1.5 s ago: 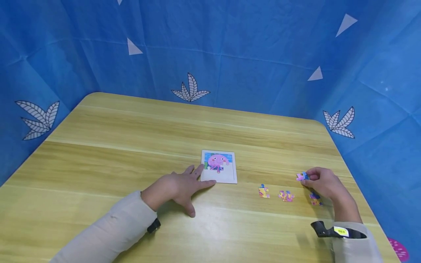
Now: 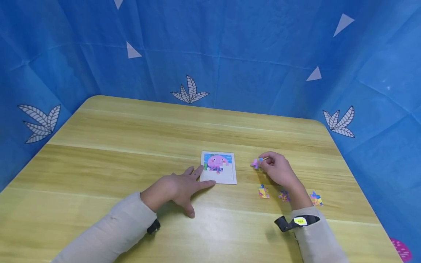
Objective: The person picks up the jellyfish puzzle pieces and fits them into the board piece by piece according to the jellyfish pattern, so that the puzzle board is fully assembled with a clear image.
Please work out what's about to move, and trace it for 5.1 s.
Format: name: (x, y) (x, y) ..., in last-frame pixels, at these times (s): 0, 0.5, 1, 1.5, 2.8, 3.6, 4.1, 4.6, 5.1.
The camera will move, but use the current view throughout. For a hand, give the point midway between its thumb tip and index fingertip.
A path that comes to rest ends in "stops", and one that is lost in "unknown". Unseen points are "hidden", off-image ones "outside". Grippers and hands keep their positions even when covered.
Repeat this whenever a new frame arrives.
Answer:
pink and blue puzzle piece: (257, 163) (230, 165) stops
yellow and orange corner puzzle piece: (264, 193) (264, 193) (264, 193) (264, 193) (264, 193) (264, 193) (262, 191) (259, 188) (249, 179)
right hand: (260, 160) (234, 162) (228, 163) (228, 159) (234, 155) (263, 186) (263, 189) (260, 185) (252, 176)

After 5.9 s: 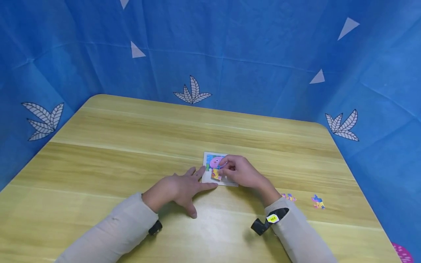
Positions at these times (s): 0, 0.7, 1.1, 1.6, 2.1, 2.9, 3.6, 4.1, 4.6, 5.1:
right hand: (221, 169) (214, 171) (214, 172) (213, 172) (212, 174) (212, 174) (212, 176) (214, 170) (254, 174) (275, 188)

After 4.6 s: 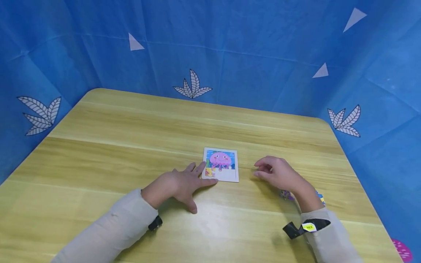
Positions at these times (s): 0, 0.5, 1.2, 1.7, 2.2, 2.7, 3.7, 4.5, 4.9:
pink and yellow edge puzzle piece: (287, 195) (287, 195) (287, 194) (271, 181) (245, 174) (227, 172) (220, 172) stops
right hand: (255, 170) (275, 185) (284, 194) (266, 179) (243, 170) (227, 167) (221, 169) (224, 171) (225, 172)

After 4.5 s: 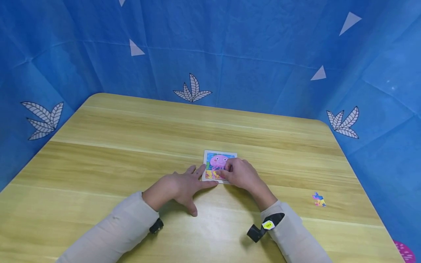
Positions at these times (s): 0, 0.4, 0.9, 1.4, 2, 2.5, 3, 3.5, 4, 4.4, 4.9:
blue and yellow corner puzzle piece: (319, 199) (319, 199) (319, 199) (319, 199) (319, 199) (315, 196) (308, 190) (297, 186) (275, 180) (250, 176) (233, 175)
right hand: (224, 173) (224, 174) (229, 173) (262, 170) (318, 189) (314, 192) (306, 188) (294, 186) (274, 175) (250, 172) (234, 172)

